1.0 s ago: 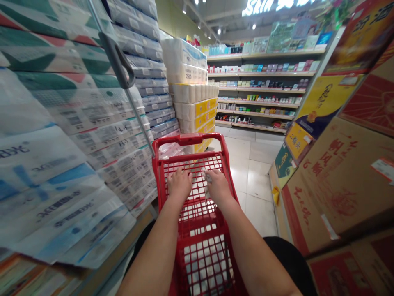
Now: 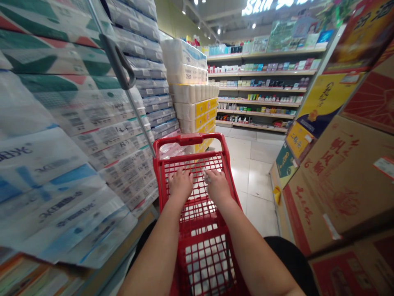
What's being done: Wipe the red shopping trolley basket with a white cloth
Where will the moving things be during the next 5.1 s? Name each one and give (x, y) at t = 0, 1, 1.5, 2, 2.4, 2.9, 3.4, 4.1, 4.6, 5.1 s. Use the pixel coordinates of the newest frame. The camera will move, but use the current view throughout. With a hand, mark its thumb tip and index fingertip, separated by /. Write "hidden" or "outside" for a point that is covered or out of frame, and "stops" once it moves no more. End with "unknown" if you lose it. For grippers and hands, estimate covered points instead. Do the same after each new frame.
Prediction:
white cloth: (206, 179) (212, 185) (205, 198) (214, 189) (206, 202) (210, 193) (216, 209) (221, 211) (215, 205) (221, 202)
left hand: (191, 174)/(189, 172) (192, 175)/(190, 173) (192, 175)/(189, 172) (192, 175)/(190, 173) (192, 175)/(190, 173) (192, 175)/(190, 172) (193, 177)/(190, 173) (195, 222)/(201, 200) (194, 213)/(201, 203) (197, 214)/(205, 198)
right hand: (208, 181)/(202, 173) (211, 182)/(208, 180) (206, 188)/(202, 189) (210, 183)/(209, 185) (205, 190)/(203, 191) (208, 192)/(205, 190) (213, 195)/(213, 189) (212, 200)/(214, 198) (216, 204)/(211, 198) (224, 206)/(216, 194)

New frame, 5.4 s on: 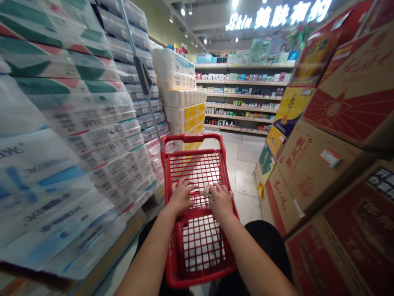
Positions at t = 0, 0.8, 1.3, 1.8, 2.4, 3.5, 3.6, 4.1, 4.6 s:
white cloth: (208, 192) (208, 186) (209, 186) (206, 190) (210, 187) (202, 194) (201, 194) (204, 190) (210, 184)
left hand: (191, 201)/(198, 188) (191, 193)/(198, 183) (191, 194)/(198, 182) (189, 194)/(199, 183) (190, 194)/(200, 182) (189, 193)/(200, 183) (190, 192)/(200, 183) (189, 194)/(200, 178) (188, 193)/(200, 176)
right hand: (210, 197)/(206, 187) (209, 188)/(205, 183) (210, 190)/(205, 184) (208, 191)/(202, 186) (212, 190)/(205, 182) (205, 197)/(197, 185) (200, 196)/(195, 186) (206, 191)/(201, 185) (212, 184)/(208, 180)

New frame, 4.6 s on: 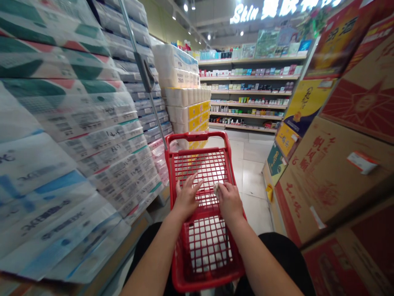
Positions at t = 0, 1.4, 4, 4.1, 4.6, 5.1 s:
white cloth: (217, 190) (208, 201) (210, 202) (210, 202) (206, 185) (205, 185)
right hand: (218, 191)/(214, 186) (211, 203)/(203, 196) (208, 192)/(204, 179) (201, 197)/(200, 185) (212, 189)/(207, 178) (210, 190)/(203, 181)

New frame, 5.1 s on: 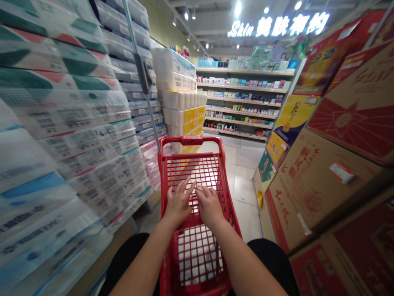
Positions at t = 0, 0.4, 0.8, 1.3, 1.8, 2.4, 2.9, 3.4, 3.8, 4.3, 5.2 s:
white cloth: (199, 191) (207, 191) (207, 192) (201, 207) (210, 196) (212, 200) (201, 211) (210, 198) (203, 202) (199, 203) (203, 209)
left hand: (184, 204)/(197, 182) (186, 205)/(197, 183) (186, 204)/(198, 182) (187, 205)/(198, 183) (187, 207)/(197, 191) stops
right hand: (204, 196)/(197, 187) (207, 198)/(198, 189) (208, 200)/(199, 191) (206, 205)/(197, 200) (209, 203)/(203, 194) (210, 204)/(205, 204) (205, 209)/(198, 206) (210, 205)/(203, 200) (207, 208)/(201, 198) (203, 208)/(198, 198) (209, 207)/(201, 207)

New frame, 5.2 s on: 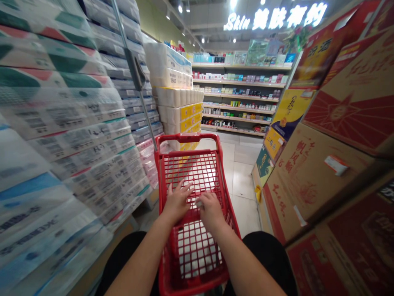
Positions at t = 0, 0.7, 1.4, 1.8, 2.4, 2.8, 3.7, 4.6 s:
white cloth: (199, 204) (199, 200) (205, 197) (210, 193) (204, 196) (201, 197) (193, 204) (203, 197)
right hand: (207, 203)/(199, 202) (205, 201)/(197, 196) (209, 201)/(201, 199) (211, 200)/(205, 199) (207, 200)/(200, 195) (205, 206)/(192, 196) (203, 201)/(194, 196) (206, 200)/(199, 194)

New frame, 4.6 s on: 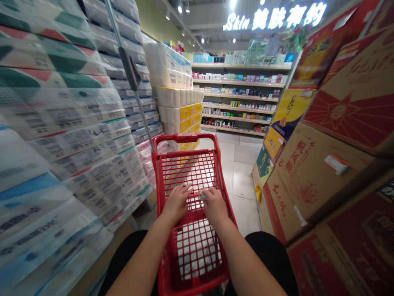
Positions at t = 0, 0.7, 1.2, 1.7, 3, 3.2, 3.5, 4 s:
white cloth: (203, 197) (200, 195) (195, 200) (210, 187) (211, 215) (210, 198) (203, 185) (201, 190)
left hand: (182, 204)/(195, 190) (182, 204)/(194, 187) (181, 203)/(194, 189) (182, 205)/(193, 189) (180, 217)/(194, 199) (180, 218)/(194, 198) (176, 220)/(191, 197) (187, 188)/(187, 183)
right hand: (206, 200)/(199, 194) (205, 204)/(196, 191) (199, 206)/(191, 195) (207, 196)/(201, 188) (213, 220)/(207, 216) (213, 205)/(206, 201) (204, 197)/(198, 188) (202, 200)/(195, 193)

